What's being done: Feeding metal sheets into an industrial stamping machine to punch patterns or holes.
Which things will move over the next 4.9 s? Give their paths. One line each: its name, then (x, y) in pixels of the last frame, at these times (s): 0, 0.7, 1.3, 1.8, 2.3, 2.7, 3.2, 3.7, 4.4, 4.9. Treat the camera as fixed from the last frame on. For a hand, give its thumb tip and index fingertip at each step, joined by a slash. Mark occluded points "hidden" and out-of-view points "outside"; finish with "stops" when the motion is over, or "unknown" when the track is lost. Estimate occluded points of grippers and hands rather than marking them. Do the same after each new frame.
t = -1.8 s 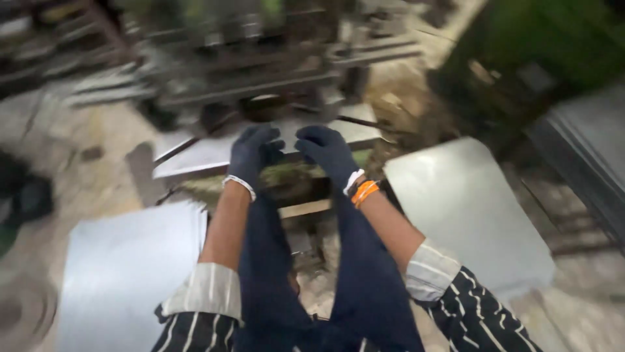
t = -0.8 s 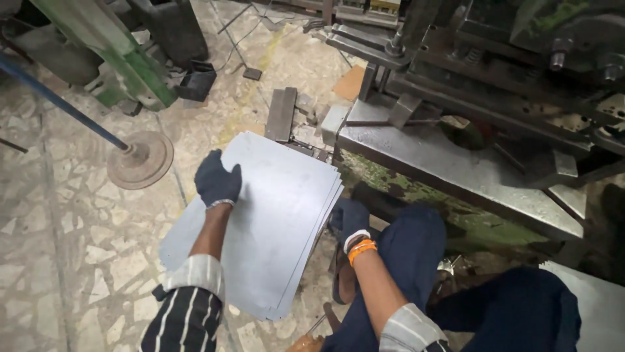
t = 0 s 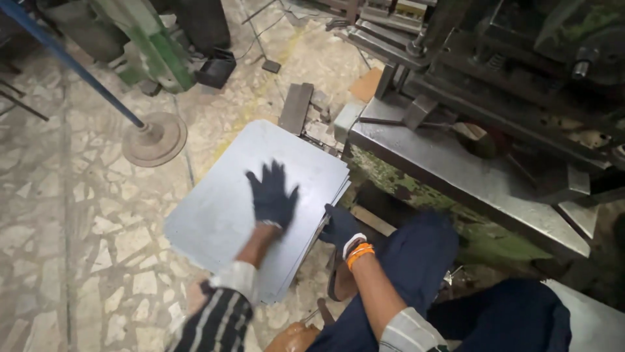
silver metal sheet: (256, 210) (272, 222) (272, 218) (263, 220) (257, 220) (257, 217) (262, 220) (248, 226) (294, 226) (475, 232)
left hand: (296, 182)/(279, 162) (350, 212)/(332, 187) (246, 182)/(227, 160) (302, 169)/(289, 144) (281, 187)/(270, 167) (279, 188)/(269, 168) (220, 212)/(187, 204) (185, 249)/(180, 270) (241, 267)/(221, 236) (394, 207)/(391, 198)
right hand: (330, 206)/(329, 206) (335, 211)/(346, 222) (338, 225)/(340, 214) (320, 214)/(333, 191) (321, 184)/(335, 169) (324, 177)/(336, 180) (329, 186)/(335, 183) (325, 194)/(333, 184) (366, 241)/(352, 232) (551, 275)/(546, 253)

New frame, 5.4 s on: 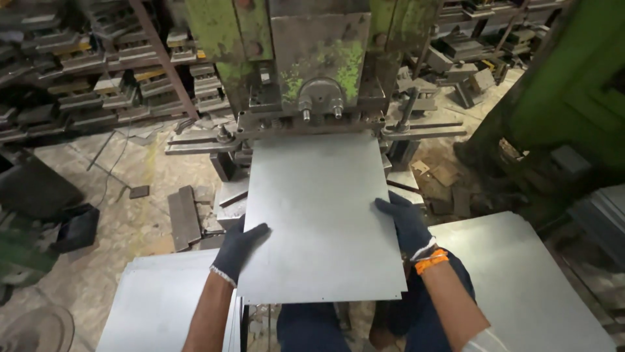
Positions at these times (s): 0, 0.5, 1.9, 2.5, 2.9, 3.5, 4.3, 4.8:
silver metal sheet: (320, 213) (324, 180) (320, 179) (320, 180) (318, 183) (316, 269) (315, 255) (318, 267)
left hand: (269, 227)/(257, 216) (275, 184)/(264, 178) (269, 169)/(261, 172) (265, 169)/(257, 175) (269, 169)/(254, 169) (261, 275)/(247, 264) (258, 258)/(243, 257) (248, 271)/(243, 257)
right hand: (371, 200)/(381, 187) (365, 171)/(371, 157) (366, 154)/(371, 153) (366, 155)/(371, 153) (364, 156)/(370, 152) (359, 239)/(368, 229) (351, 231)/(364, 224) (235, 280)/(238, 259)

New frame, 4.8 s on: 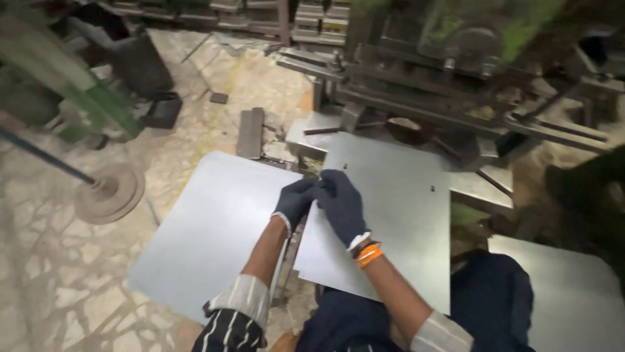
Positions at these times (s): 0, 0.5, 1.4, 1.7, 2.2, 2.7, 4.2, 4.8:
silver metal sheet: (217, 233) (210, 237) (214, 227) (252, 204) (389, 168) (413, 159) (411, 133) (407, 135)
left hand: (320, 192)/(318, 179) (211, 167)/(204, 162) (208, 208)/(195, 200) (209, 192)/(192, 187) (337, 166)/(323, 159) (340, 143)/(338, 140) (357, 113)/(343, 114) (352, 111)/(340, 113)
right hand: (318, 193)/(324, 176) (247, 238)/(263, 224) (242, 212)/(252, 213) (305, 179)/(306, 169) (449, 187)/(465, 168) (467, 170)/(475, 163) (465, 135)/(475, 130) (466, 134)/(476, 129)

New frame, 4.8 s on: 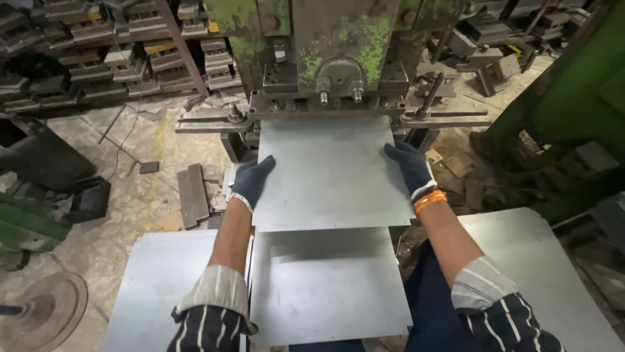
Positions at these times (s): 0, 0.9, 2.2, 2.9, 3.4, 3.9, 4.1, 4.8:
silver metal sheet: (330, 166) (333, 164) (331, 199) (315, 259) stops
silver metal sheet: (178, 295) (178, 295) (178, 295) (178, 295) (185, 322) (181, 316) (212, 286) (340, 199)
left hand: (276, 157)/(268, 159) (280, 153)/(271, 161) (275, 199)/(261, 184) (186, 228)/(186, 217) (126, 289)/(102, 284) (177, 287)/(161, 279) (170, 274)/(148, 267) (282, 196)/(269, 193)
right hand: (384, 147)/(392, 139) (378, 143)/(391, 138) (387, 184)/(394, 171) (292, 217)/(294, 213) (239, 285)/(244, 281) (219, 281)/(228, 270) (223, 238)/(251, 232) (385, 192)/(401, 176)

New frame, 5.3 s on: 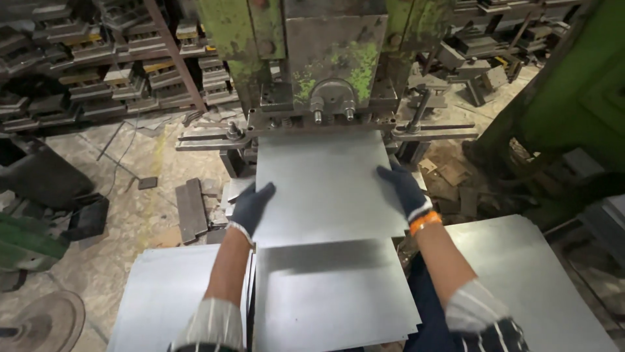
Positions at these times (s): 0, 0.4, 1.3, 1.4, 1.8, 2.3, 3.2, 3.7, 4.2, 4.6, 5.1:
silver metal sheet: (327, 180) (324, 174) (326, 176) (326, 176) (322, 184) (304, 254) (333, 297) stops
silver metal sheet: (181, 308) (181, 308) (181, 308) (181, 308) (181, 308) (181, 308) (178, 336) (179, 319) (261, 267) (330, 210) (335, 196)
left hand: (279, 186)/(267, 180) (281, 175)/(266, 176) (278, 174)/(267, 173) (278, 173)/(267, 173) (275, 180)/(259, 173) (260, 259)/(245, 241) (144, 303)/(110, 302) (162, 294)/(143, 296) (209, 275)/(195, 278) (277, 213)/(273, 208) (276, 203)/(272, 192)
right hand: (366, 170)/(379, 158) (363, 161)/(378, 153) (371, 160)/(377, 152) (371, 160)/(377, 151) (367, 167)/(377, 154) (357, 215)/(368, 211) (232, 295)/(237, 290) (221, 291)/(216, 282) (321, 223)/(323, 220) (377, 205)/(388, 189) (379, 181)/(390, 172)

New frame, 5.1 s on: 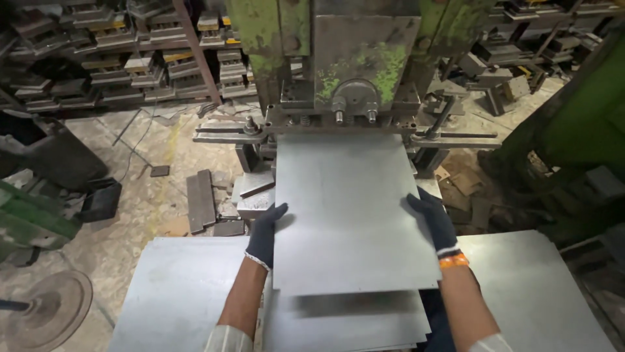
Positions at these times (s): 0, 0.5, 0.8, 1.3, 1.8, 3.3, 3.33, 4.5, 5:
silver metal sheet: (350, 207) (347, 189) (341, 187) (341, 188) (340, 185) (320, 269) stops
silver metal sheet: (186, 301) (186, 301) (186, 301) (186, 301) (186, 301) (186, 301) (186, 301) (192, 326) (198, 325)
left hand: (288, 210)/(284, 198) (292, 185)/(284, 183) (292, 181)/(283, 181) (288, 177)/(279, 180) (291, 174)/(280, 178) (203, 241)/(197, 232) (197, 241)/(192, 232) (135, 300)/(102, 297) (205, 300)/(182, 290)
right hand: (398, 194)/(408, 185) (391, 169)/(397, 162) (386, 167)/(392, 161) (391, 165)/(396, 160) (389, 166)/(394, 162) (258, 250)/(262, 241) (245, 260)/(250, 250) (233, 304)/(250, 307) (246, 308)/(248, 313)

